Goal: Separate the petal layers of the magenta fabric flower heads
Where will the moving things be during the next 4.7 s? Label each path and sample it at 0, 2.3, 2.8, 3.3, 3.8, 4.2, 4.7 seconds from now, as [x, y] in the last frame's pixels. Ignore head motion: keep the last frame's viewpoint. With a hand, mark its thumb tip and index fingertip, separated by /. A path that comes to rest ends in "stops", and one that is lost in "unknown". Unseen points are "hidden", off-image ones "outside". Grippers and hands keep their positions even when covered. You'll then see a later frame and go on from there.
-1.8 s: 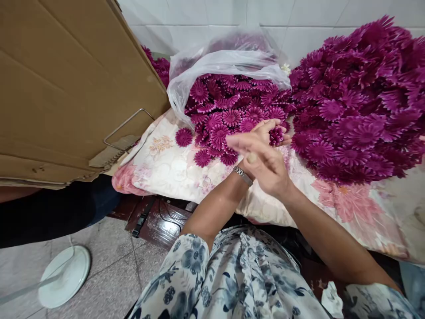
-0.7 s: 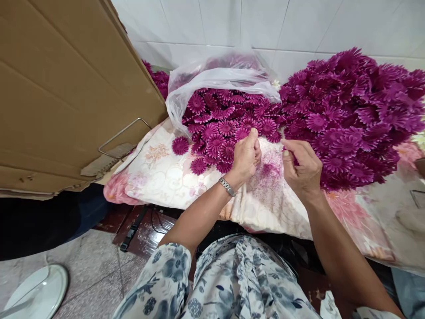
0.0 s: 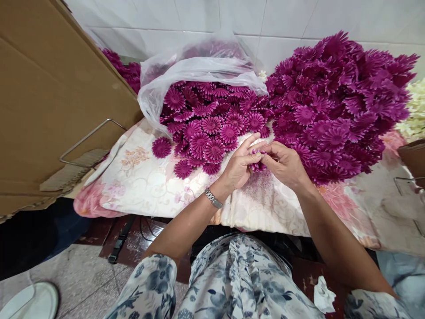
magenta fabric flower head (stack of petal layers): [258, 159] [268, 152] [262, 147] [262, 154] [260, 158] [260, 159] [263, 158]
right hand: [260, 155]/[256, 153] [275, 148]/[271, 147] [267, 153]/[262, 151] [270, 151]/[269, 152] [263, 155]/[262, 152] [266, 154]/[261, 151] [263, 159]/[259, 152]

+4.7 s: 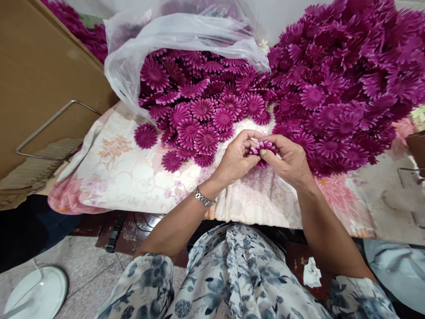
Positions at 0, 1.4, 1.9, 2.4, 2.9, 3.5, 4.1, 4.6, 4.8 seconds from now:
magenta fabric flower head (stack of petal layers): [263, 150] [249, 144] [259, 149] [261, 151] [253, 151] [243, 143] [254, 151] stops
left hand: [263, 159]/[263, 139] [250, 138]/[253, 129] [258, 140]/[263, 134] [259, 144]/[265, 136] [251, 143]/[258, 137] [241, 135]/[246, 131] [253, 142]/[254, 147] [255, 143]/[258, 147] [257, 149]/[262, 145]
right hand: [262, 151]/[258, 142] [252, 160]/[249, 154] outside [410, 202]/[402, 199] [330, 185]/[326, 168] [257, 163]/[248, 151] [258, 140]/[253, 140] [250, 152]/[258, 151] [258, 149]/[259, 151]

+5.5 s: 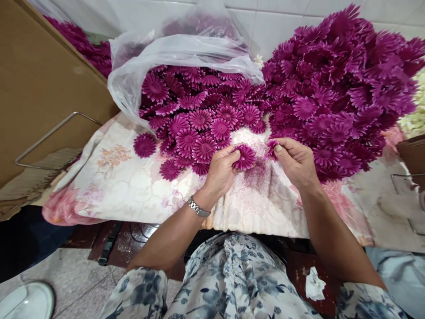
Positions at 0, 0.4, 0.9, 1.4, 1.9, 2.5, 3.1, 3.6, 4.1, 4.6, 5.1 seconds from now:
magenta fabric flower head (stack of petal layers): [244, 157] [249, 161] [262, 165] [256, 162] [262, 166] [260, 167] [258, 165] [258, 162] [259, 166] [257, 162] [260, 166]
magenta fabric petal layer: [272, 149] [285, 157] hidden hidden hidden hidden hidden hidden hidden hidden hidden
left hand: [245, 151]/[247, 146] [249, 156]/[253, 150] [265, 160]/[269, 158] [256, 155]/[261, 149] [264, 164]/[269, 155] [265, 164]/[270, 160] [264, 160]/[268, 157] [258, 164]/[264, 151] [263, 165]/[269, 157] [259, 159]/[265, 152] [265, 166]/[271, 158]
right hand: [274, 147]/[267, 145] [291, 155]/[284, 151] [261, 163]/[264, 163] [285, 154]/[287, 144] [269, 158]/[267, 161] [261, 164]/[262, 164] [260, 164]/[262, 161] [287, 152]/[286, 153] [260, 165]/[264, 164] [286, 151]/[286, 155] [261, 164]/[264, 165]

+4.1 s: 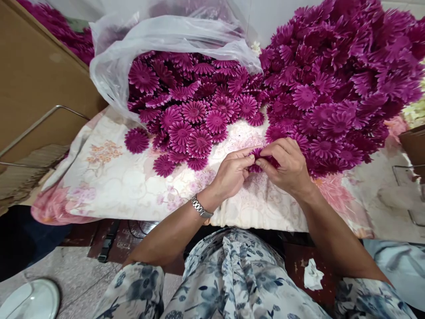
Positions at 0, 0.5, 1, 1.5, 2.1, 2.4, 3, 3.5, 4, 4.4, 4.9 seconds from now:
left hand: [260, 158]/[266, 150] [256, 153]/[262, 144] [262, 159]/[269, 151] [256, 154]/[262, 144] [263, 159]/[270, 147] [255, 152]/[260, 142] [264, 162]/[271, 148] [258, 156]/[264, 145] [256, 156]/[262, 140] [263, 160]/[272, 149] [266, 161]/[273, 149]
right hand: [257, 159]/[262, 158] [285, 144]/[285, 147] [258, 158]/[262, 159] [294, 140]/[292, 144] [262, 155]/[262, 157] [291, 142]/[292, 143] [259, 155]/[260, 159] [270, 153]/[269, 157] [279, 151]/[282, 146] [260, 160]/[263, 158] [263, 160]/[264, 160]

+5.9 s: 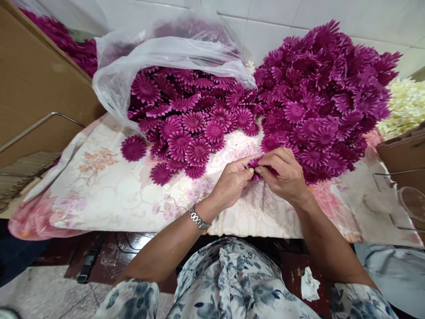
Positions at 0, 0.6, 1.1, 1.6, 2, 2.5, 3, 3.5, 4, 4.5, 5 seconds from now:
magenta fabric flower head (stack of petal layers): [256, 169] [255, 167] [251, 167] [249, 165] [250, 163] [245, 160] [243, 161] [243, 170] [252, 186] [258, 170] [263, 168]
magenta fabric petal layer: hidden hidden hidden hidden hidden [254, 189] [252, 191] [264, 197] [275, 190] [272, 196] hidden
left hand: [261, 171]/[268, 155] [258, 168]/[265, 154] [252, 167]/[261, 155] [250, 164]/[255, 152] [250, 162]/[254, 150] [242, 159]/[247, 149] [238, 160]/[245, 153] [238, 167]/[252, 160] [272, 186]/[272, 187] [260, 176]/[263, 179] [259, 173]/[262, 174]
right hand: [256, 166]/[258, 167] [264, 164]/[264, 164] [253, 167]/[255, 165] [276, 159]/[274, 160] [299, 151]/[299, 158] [268, 180]/[266, 178] [253, 193]/[254, 189] [269, 191]/[264, 190] [276, 181]/[278, 188] [267, 181]/[286, 198] [273, 173]/[273, 159]

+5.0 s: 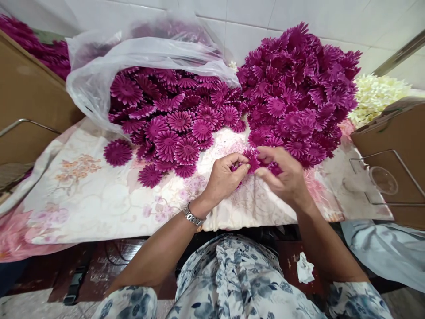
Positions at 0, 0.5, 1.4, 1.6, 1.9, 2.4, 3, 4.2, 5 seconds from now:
magenta fabric flower head (stack of petal layers): [250, 160] [236, 171] [237, 163] [236, 164] [238, 161] [236, 159] [241, 162] [248, 158] [241, 155]
left hand: [247, 166]/[250, 167] [242, 151]/[243, 157] [233, 150]/[237, 153] [235, 150]/[239, 154] [236, 149]/[241, 157] [231, 146]/[242, 144] [245, 157]/[238, 158] [249, 160]/[244, 156] [238, 156]/[234, 152]
right hand: [259, 164]/[259, 151] [275, 154]/[285, 130] [235, 162]/[239, 156] [236, 159]/[239, 160] [242, 156]/[242, 159] [235, 166]/[237, 158] [241, 160]/[244, 162] [239, 166]/[256, 168] [252, 155]/[256, 163]

